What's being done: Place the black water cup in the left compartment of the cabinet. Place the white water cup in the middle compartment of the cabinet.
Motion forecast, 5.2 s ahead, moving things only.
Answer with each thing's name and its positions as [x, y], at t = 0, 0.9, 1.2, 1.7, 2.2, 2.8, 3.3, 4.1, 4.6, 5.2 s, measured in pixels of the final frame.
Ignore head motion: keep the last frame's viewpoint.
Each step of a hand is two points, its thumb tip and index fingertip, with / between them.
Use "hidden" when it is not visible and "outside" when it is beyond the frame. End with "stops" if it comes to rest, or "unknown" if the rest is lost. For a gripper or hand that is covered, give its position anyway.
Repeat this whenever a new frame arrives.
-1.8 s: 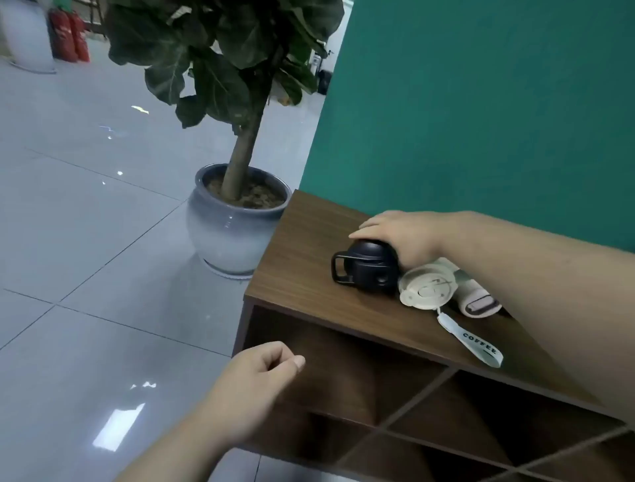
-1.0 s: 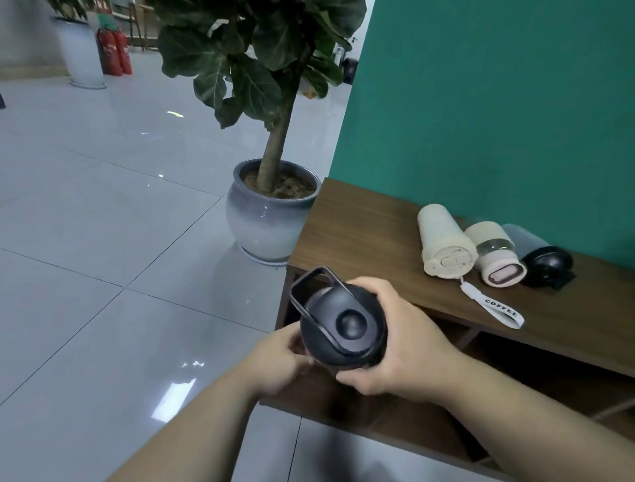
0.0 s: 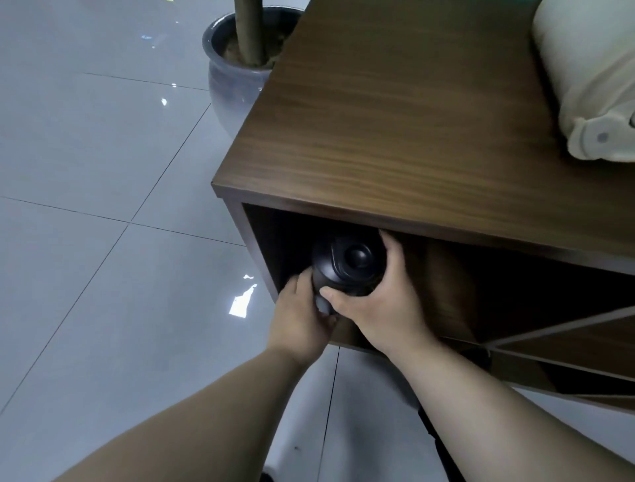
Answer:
white coffee tumbler with strap: [590, 75] [590, 75] [590, 75] [590, 75] [590, 75] [621, 23] outside [451, 330] [446, 295] [454, 291]
left hand: [334, 312]/[318, 275] [318, 306]/[317, 276] [321, 302]/[317, 273] [331, 339]/[309, 314] [434, 369]/[391, 391] [475, 377]/[448, 369] [456, 390]/[439, 301] [429, 407]/[428, 339] [442, 349]/[414, 294] [431, 329]/[405, 285]
right hand: [320, 297]/[366, 232] [309, 293]/[369, 241] [311, 298]/[371, 241] [394, 334]/[410, 258] [584, 384]/[616, 341] [574, 21]/outside unknown

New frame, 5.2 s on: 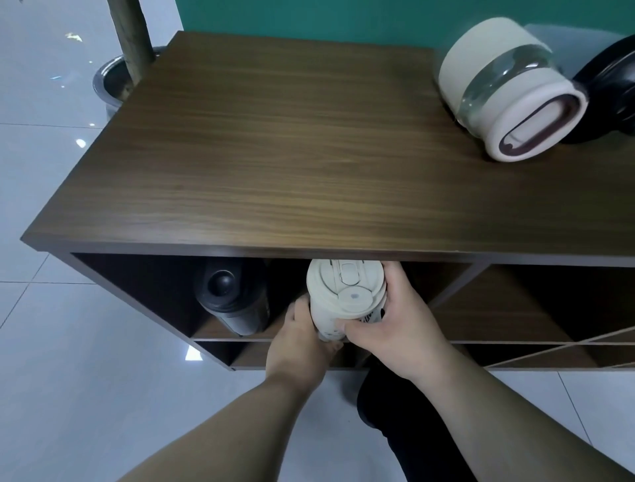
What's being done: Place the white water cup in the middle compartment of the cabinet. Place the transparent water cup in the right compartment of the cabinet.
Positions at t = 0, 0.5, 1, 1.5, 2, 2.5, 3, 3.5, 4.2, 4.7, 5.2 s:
clear glass bottle with pink lid: [509, 89] [509, 89] [509, 89] [509, 89] [509, 89] [501, 69] outside [523, 352] [470, 295] [464, 294] [461, 293]
left hand: [339, 335]/[313, 297] [335, 336]/[310, 292] [337, 336]/[312, 289] [335, 382]/[305, 335] [431, 424]/[423, 413] [425, 365]/[420, 378] [446, 388]/[451, 372] [515, 417]/[486, 349] [474, 327]/[453, 296] [461, 326]/[436, 300] [448, 324]/[443, 311]
right hand: [331, 326]/[347, 256] [333, 324]/[349, 260] [334, 324]/[355, 260] [378, 373]/[408, 277] [589, 262]/outside [470, 99]/[566, 98] outside [537, 361]/[594, 289] [475, 304]/[500, 262] [470, 302]/[503, 264] [463, 300]/[503, 268]

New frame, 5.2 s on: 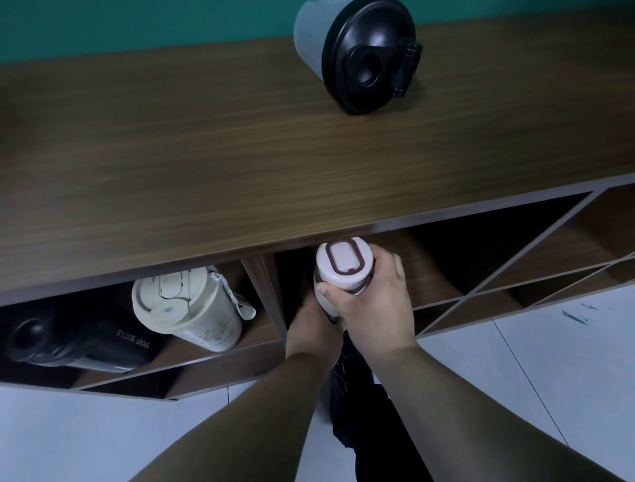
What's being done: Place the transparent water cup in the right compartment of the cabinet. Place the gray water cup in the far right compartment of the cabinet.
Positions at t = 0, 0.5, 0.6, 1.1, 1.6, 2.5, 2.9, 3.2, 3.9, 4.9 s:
gray shaker cup with black lid: [355, 52] [355, 52] [355, 52] [355, 52] [343, 45] [573, 294] [457, 315] [425, 280] [410, 268] [416, 265]
left hand: [340, 308]/[335, 297] [356, 339]/[331, 309] [359, 372]/[346, 342] [259, 372]/[262, 329] [262, 304]/[263, 298] [425, 459]/[371, 313] [455, 366]/[424, 300] [438, 320]/[403, 274] [410, 302]/[379, 267] [423, 294]/[401, 265]
right hand: [317, 287]/[356, 246] [316, 304]/[371, 241] [330, 317]/[372, 247] [397, 300]/[417, 235] [308, 9]/[447, 32] outside [485, 360]/[509, 268] [421, 298]/[459, 242] [413, 292]/[443, 227] [408, 291]/[455, 233]

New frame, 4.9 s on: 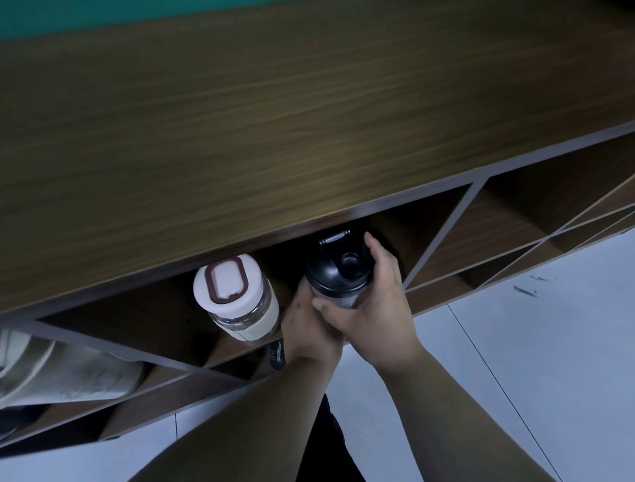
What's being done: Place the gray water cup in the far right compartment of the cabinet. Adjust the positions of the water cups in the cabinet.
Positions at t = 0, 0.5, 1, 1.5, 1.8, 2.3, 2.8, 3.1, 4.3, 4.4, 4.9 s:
white coffee tumbler with strap: [60, 371] [60, 371] [60, 371] [60, 371] [60, 371] [60, 371] [60, 371] [60, 371] [43, 359] [17, 372] [21, 365]
gray shaker cup with black lid: [339, 268] [339, 266] [339, 267] [356, 270] stops
left hand: [348, 300]/[325, 269] [336, 301]/[323, 274] [344, 313]/[315, 270] [252, 375]/[229, 343] [257, 343]/[191, 293] [252, 330]/[225, 279] [155, 478]/[157, 426] [103, 463]/[93, 397] [45, 417]/[55, 364] [42, 462]/[73, 405] outside
right hand: [318, 304]/[367, 232] [314, 292]/[355, 228] [312, 309]/[392, 225] [238, 363]/[265, 284] [200, 314]/[232, 257] [207, 308]/[222, 263] [157, 412]/[177, 341] outside outside outside outside

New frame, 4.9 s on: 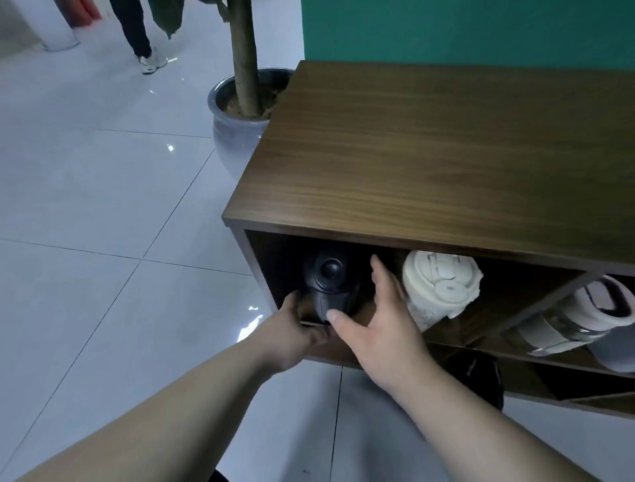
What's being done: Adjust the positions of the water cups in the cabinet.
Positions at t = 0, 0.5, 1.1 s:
left hand: [335, 333]/[307, 299] [334, 305]/[324, 276] [335, 314]/[321, 292]
right hand: [328, 313]/[371, 253] [318, 295]/[357, 245] [322, 303]/[367, 254]

